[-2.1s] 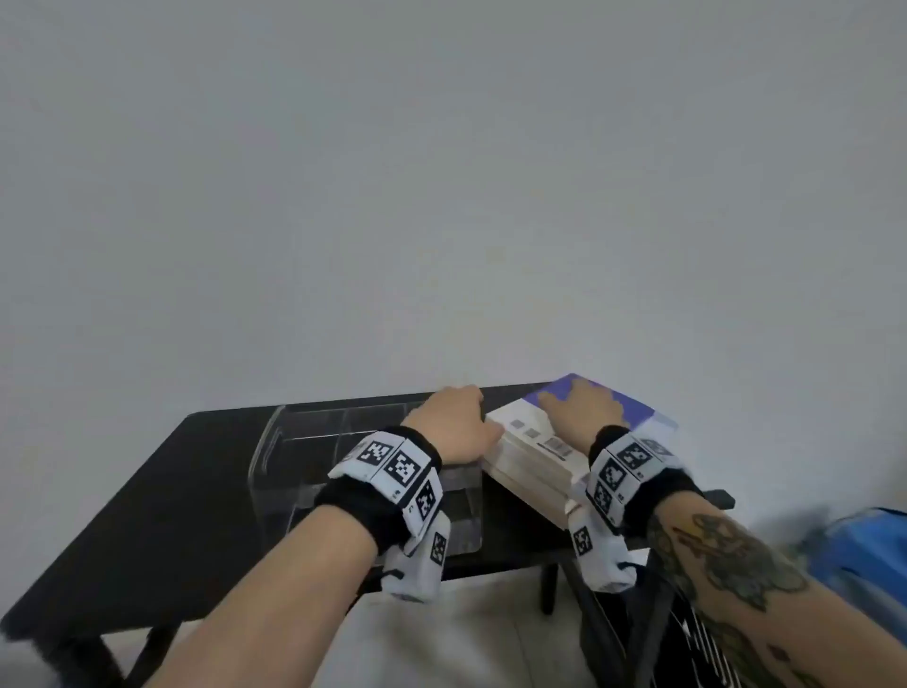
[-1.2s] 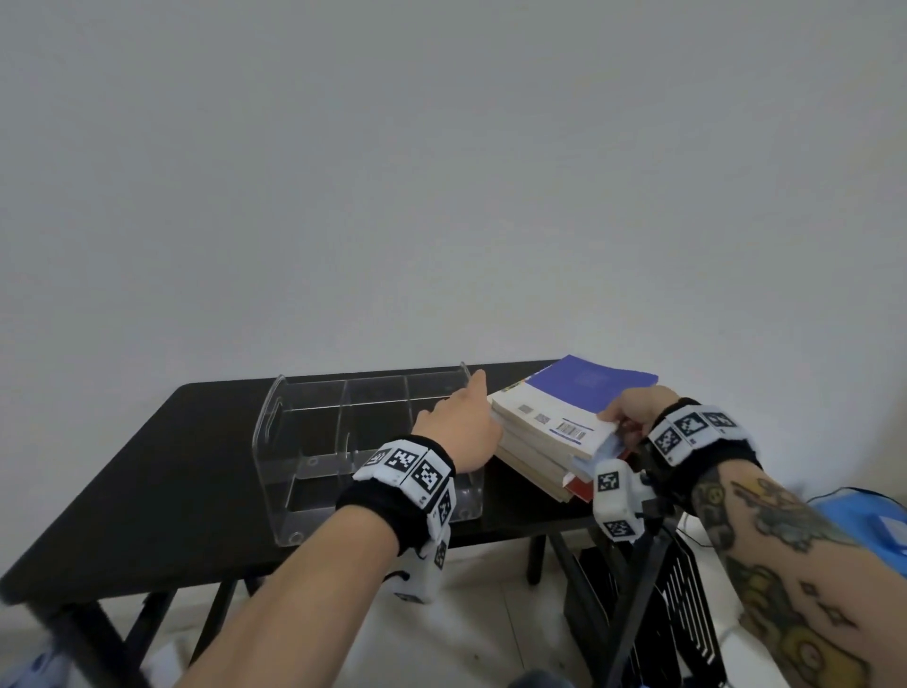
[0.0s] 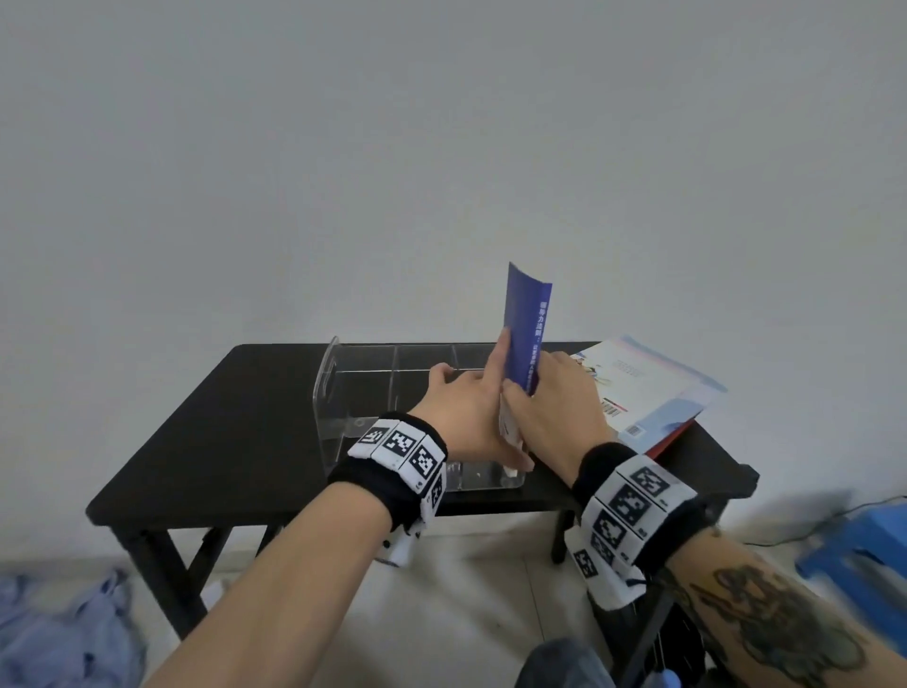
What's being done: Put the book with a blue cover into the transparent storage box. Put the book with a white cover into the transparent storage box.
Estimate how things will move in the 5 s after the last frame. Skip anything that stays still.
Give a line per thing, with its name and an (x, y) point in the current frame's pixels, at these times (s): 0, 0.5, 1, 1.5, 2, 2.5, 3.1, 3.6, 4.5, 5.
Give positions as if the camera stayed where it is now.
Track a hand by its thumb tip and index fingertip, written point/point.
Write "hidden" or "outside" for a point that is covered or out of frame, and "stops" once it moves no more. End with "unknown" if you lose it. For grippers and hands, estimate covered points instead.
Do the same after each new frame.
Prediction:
dark blue and white book: (524, 355) (519, 367) (525, 375) (526, 377) (527, 379) (522, 380) (530, 390) stops
white illustrated book with pink band: (632, 382) (632, 382) (632, 382) (618, 373) (645, 382) (673, 260) (534, 238) (516, 322) (517, 374) (516, 378)
light blue book: (677, 409) (677, 409) (677, 409) (677, 409) (677, 409) (677, 409) (677, 409) (677, 409) (677, 409) (631, 390)
left hand: (537, 461)/(503, 322) (511, 422)/(505, 321) (515, 409)/(510, 323) (521, 418)/(516, 326) (521, 415)/(514, 325) (502, 401)/(510, 354) (466, 375)/(462, 333) (514, 439)/(505, 324) (531, 430)/(508, 329) (530, 431)/(508, 333)
right hand: (505, 373)/(517, 374) (505, 418)/(520, 400) (528, 410)/(542, 384) (600, 391)/(663, 385) (667, 404)/(693, 414) (663, 284)/(667, 286) (516, 340)/(518, 319) (504, 387)/(526, 326) (590, 390)/(611, 342) (645, 413)/(666, 428)

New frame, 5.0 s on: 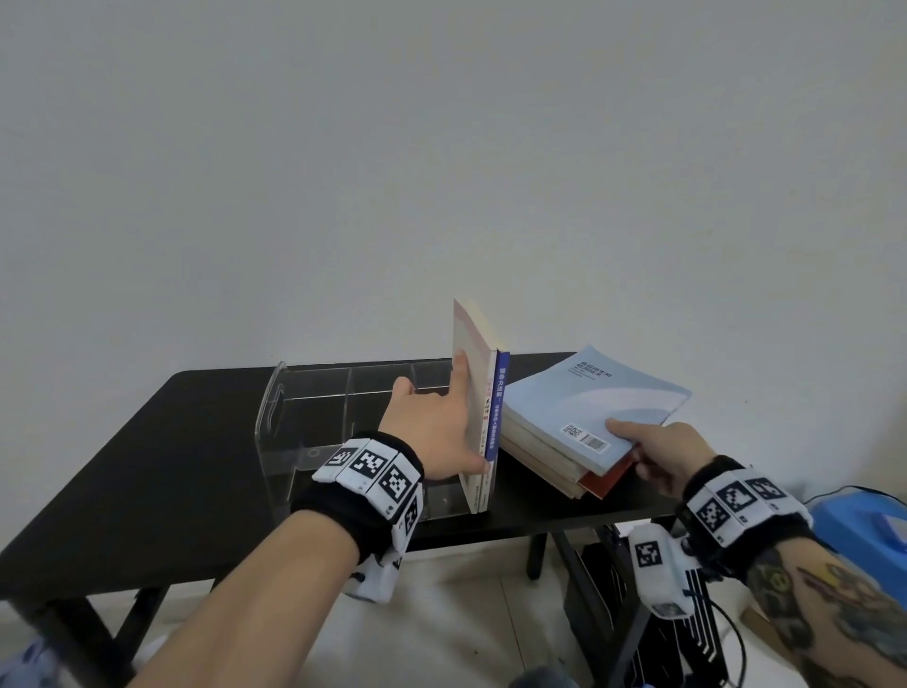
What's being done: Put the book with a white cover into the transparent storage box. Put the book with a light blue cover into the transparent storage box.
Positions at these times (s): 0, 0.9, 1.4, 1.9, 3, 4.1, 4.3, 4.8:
light blue book: (595, 404) (672, 185) (490, 246) (450, 342) (456, 389) (452, 395) (453, 398) (465, 411)
white illustrated book with green band: hidden (586, 419) (586, 419) (586, 419) (586, 419) (572, 404) (576, 409) (597, 358)
left hand: (493, 455)/(467, 351) (493, 457)/(463, 357) (478, 463)/(420, 358) (485, 474)/(455, 345) (462, 466)/(458, 353) (492, 478)/(464, 353) (492, 480)/(463, 355) (485, 477)/(463, 355)
right hand: (610, 427)/(632, 441) (607, 279)/(613, 267) (484, 332)/(495, 300) (457, 403)/(505, 318) (453, 459)/(502, 359) (577, 415)/(617, 432) (606, 415)/(618, 430) (609, 359)/(606, 358)

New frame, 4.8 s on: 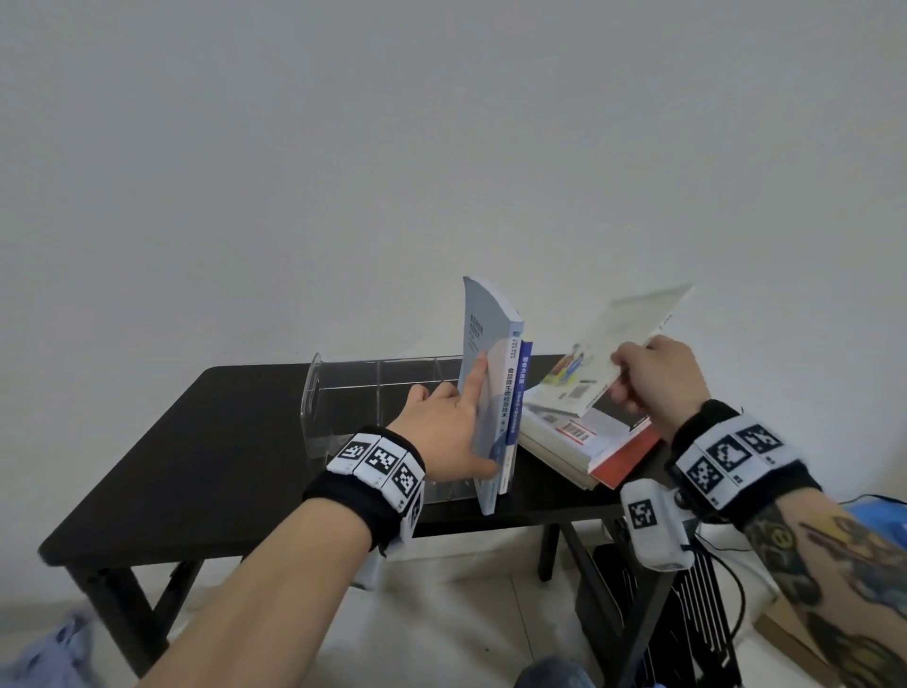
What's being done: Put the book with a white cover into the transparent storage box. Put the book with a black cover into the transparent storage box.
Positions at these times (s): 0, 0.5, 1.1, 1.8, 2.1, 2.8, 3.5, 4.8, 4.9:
light blue book: (493, 386) (510, 371) stops
white illustrated book with green band: (609, 350) (547, 165) (462, 356) (484, 383) (489, 385) (481, 381) (494, 388) stops
black and white book: (588, 430) (588, 430) (588, 430) (588, 430) (600, 413) (608, 386) (473, 258) (457, 390) (460, 390)
left hand: (502, 464)/(483, 350) (503, 465)/(480, 364) (478, 455)/(460, 360) (489, 460)/(473, 392) (490, 454)/(475, 391) (476, 445)/(469, 401) (467, 471)/(464, 407) (460, 461)/(457, 398) (455, 459)/(458, 405)
right hand: (621, 355)/(618, 355) (533, 253)/(546, 237) (469, 444)/(475, 399) (562, 418)/(571, 448) (594, 411)/(632, 423) (616, 385)/(614, 393) (481, 322)/(505, 290) (469, 429)/(477, 392) (472, 436)/(477, 398)

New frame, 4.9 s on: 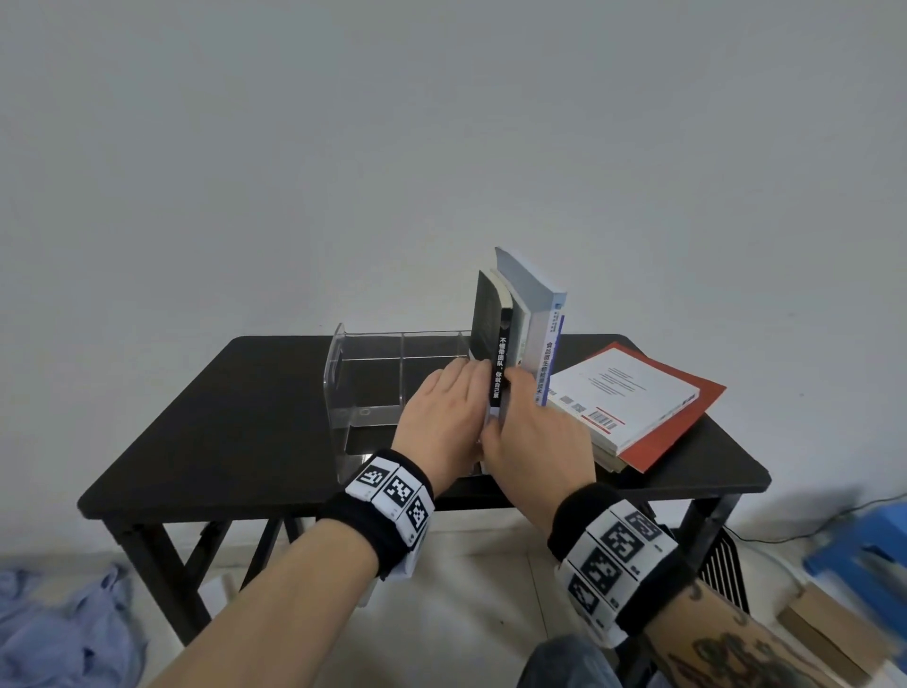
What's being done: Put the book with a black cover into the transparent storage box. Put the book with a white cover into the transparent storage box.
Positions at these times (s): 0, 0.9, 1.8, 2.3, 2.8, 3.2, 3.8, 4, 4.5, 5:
black and white book: (493, 353) (506, 356) (503, 353) (514, 363) stops
white book with black text: (619, 396) (618, 396) (756, 105) (529, 242) (491, 309) (485, 335) (488, 350) (487, 352) stops
left hand: (477, 435)/(483, 380) (497, 463)/(482, 389) (494, 444)/(487, 393) (486, 431)/(485, 385) (504, 433)/(493, 375) (492, 432)/(492, 374) (503, 416)/(488, 372) (502, 425)/(487, 372) (498, 404)/(486, 366) (501, 408)/(481, 365)
right hand: (497, 411)/(503, 372) (613, 409)/(646, 423) (693, 181)/(744, 183) (524, 328)/(529, 301) (490, 359)/(501, 349) (492, 380)/(497, 356) (490, 411)/(498, 419) (489, 425)/(506, 439) (593, 409)/(613, 409) (618, 426)/(659, 436)

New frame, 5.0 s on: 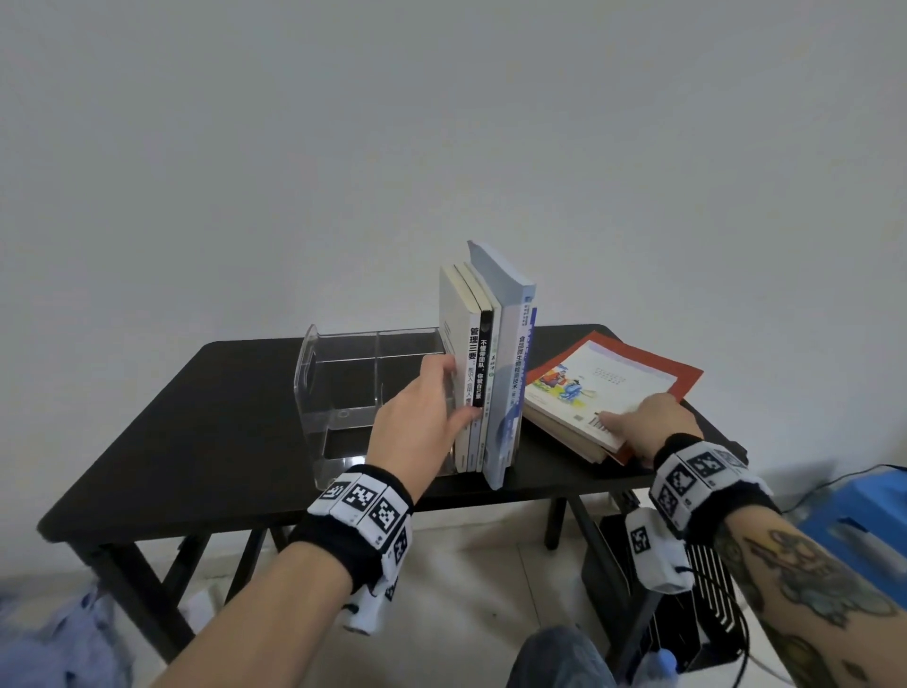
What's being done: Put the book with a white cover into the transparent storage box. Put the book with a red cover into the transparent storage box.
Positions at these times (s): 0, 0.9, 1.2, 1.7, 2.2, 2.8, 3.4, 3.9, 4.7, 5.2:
white illustrated book with lavender band: (601, 389) (674, 177) (565, 66) (411, 275) (399, 283) (393, 333) (417, 346) (427, 353) (450, 356) (442, 355)
thin red book: (677, 377) (677, 377) (677, 377) (677, 377) (677, 377) (677, 377) (677, 377) (677, 377) (604, 391) (650, 337)
left hand: (479, 405)/(457, 363) (473, 402)/(464, 378) (468, 404)/(462, 368) (471, 410)/(449, 379) (460, 414)/(468, 380) (476, 424)/(464, 368) (462, 433)/(450, 353) (468, 435)/(451, 353) stops
right hand: (597, 416)/(639, 424) (612, 263)/(621, 263) (503, 248)/(523, 229) (459, 354)/(473, 299) (467, 365)/(466, 312) (469, 353)/(517, 232) (482, 348)/(469, 271) (495, 359)/(470, 307) (616, 387)/(657, 388) (660, 366)/(675, 364)

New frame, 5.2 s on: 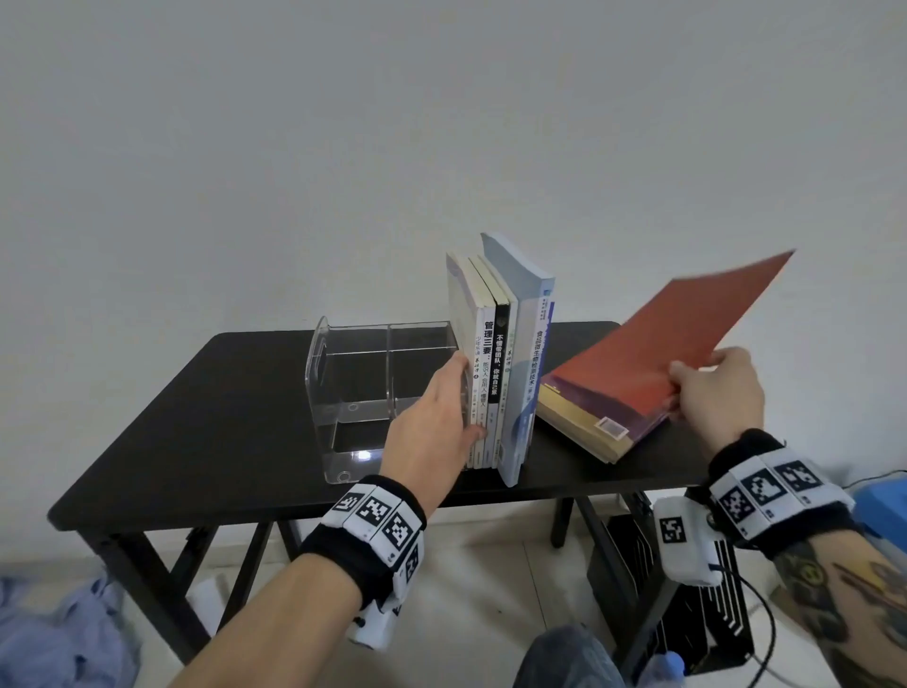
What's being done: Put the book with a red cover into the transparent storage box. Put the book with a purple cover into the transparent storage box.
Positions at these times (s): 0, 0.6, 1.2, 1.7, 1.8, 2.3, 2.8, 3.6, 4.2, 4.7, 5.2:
thin red book: (669, 335) (635, 86) (416, 268) (424, 322) (432, 323) (441, 332) (457, 328) (454, 329) (455, 331) (460, 413) (466, 309)
purple book with yellow band: (602, 418) (602, 418) (602, 418) (602, 418) (602, 418) (602, 418) (613, 394) (646, 312) outside (362, 210) (390, 314)
left hand: (483, 428)/(465, 352) (486, 421)/(461, 346) (495, 441)/(422, 340) (480, 446)/(457, 359) (476, 451)/(455, 364) (489, 468)/(445, 358) (502, 446)/(455, 341) (509, 451)/(457, 335) (496, 446)/(461, 357) (498, 458)/(481, 386) (464, 432)/(444, 420)
right hand: (680, 365)/(695, 362) (610, 207)/(645, 202) (455, 360)/(468, 360) (454, 418)/(464, 410) (454, 425)/(463, 415) (575, 400)/(582, 395) (622, 416)/(641, 435) (640, 331)/(647, 322) (591, 95)/outside (409, 302)/(426, 231) (420, 380)/(434, 325)

